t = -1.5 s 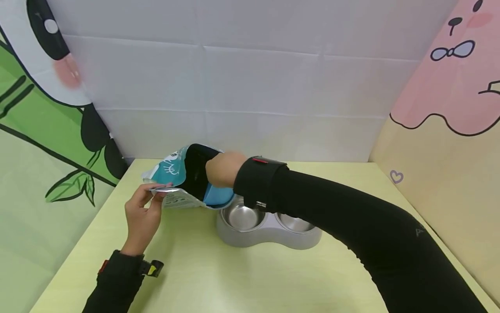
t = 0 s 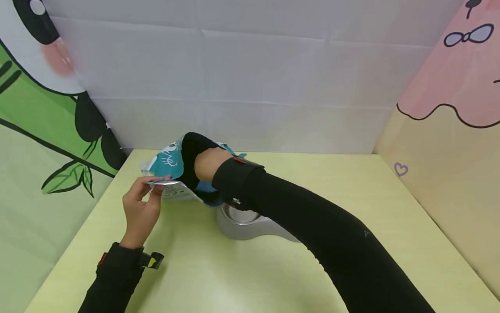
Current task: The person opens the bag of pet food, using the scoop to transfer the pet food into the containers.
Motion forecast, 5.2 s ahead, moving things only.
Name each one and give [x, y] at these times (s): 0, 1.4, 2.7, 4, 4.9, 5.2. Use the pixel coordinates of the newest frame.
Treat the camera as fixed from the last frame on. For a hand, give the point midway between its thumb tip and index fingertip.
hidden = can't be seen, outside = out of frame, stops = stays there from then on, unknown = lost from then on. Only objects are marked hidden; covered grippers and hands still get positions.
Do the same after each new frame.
blue plastic scoop: [205, 185] [199, 180] [198, 174] [197, 171] [201, 171] [201, 170]

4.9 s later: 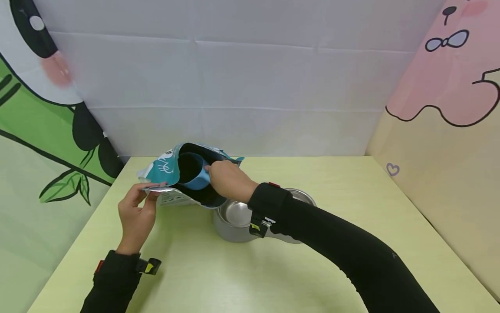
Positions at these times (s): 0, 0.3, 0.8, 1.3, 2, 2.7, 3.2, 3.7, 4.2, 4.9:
blue plastic scoop: [197, 174] [198, 173] [200, 173] [202, 170] [203, 171] [207, 172] [207, 172] [209, 172] [210, 172] [214, 173]
right hand: [204, 179] [206, 179] [212, 176] [219, 174] [223, 176] [227, 180] [229, 179] [232, 179] [235, 180] [241, 182]

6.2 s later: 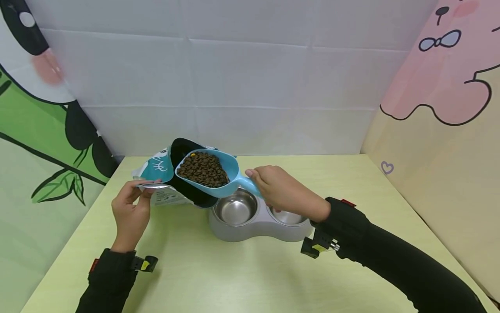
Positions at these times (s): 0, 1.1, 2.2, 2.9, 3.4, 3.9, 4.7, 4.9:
blue plastic scoop: [216, 173] [221, 173] [235, 168] [248, 162] [255, 160] [272, 162] [293, 167] [297, 169]
teal pet food bag: [171, 175] [173, 175] [179, 174] stops
right hand: [245, 184] [250, 185] [265, 179] [274, 173] [279, 169] [295, 173] [312, 180] [317, 181]

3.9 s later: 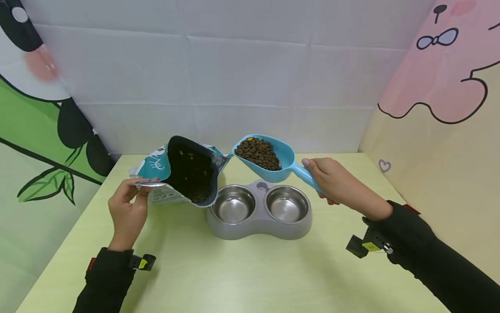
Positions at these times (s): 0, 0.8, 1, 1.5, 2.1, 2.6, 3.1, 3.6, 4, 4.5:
blue plastic scoop: [273, 160] [294, 165] [298, 167] [308, 171] [312, 177] [314, 188] [314, 195] [312, 200] [313, 203] [314, 205]
right hand: [296, 171] [313, 178] [318, 179] [326, 182] [329, 187] [331, 196] [329, 200] stops

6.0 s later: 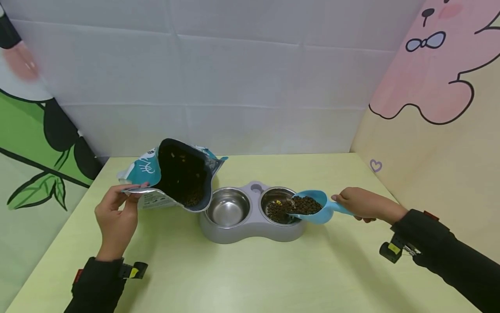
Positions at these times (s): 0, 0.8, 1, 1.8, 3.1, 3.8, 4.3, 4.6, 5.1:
right hand: [329, 205] [327, 203] [327, 203] [323, 201] [326, 199] [325, 196] stops

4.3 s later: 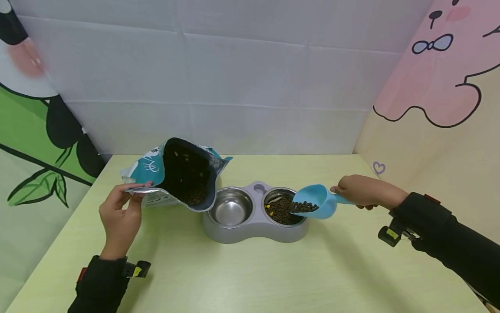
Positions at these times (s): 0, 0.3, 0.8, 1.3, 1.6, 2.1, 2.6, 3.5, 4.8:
blue plastic scoop: [320, 201] [320, 201] [320, 199] [320, 198] [318, 196] [312, 185] [307, 186] [291, 183] [251, 177]
right hand: [328, 198] [327, 197] [328, 196] [329, 193] [328, 194] [328, 185] [326, 185] [314, 181] [280, 175]

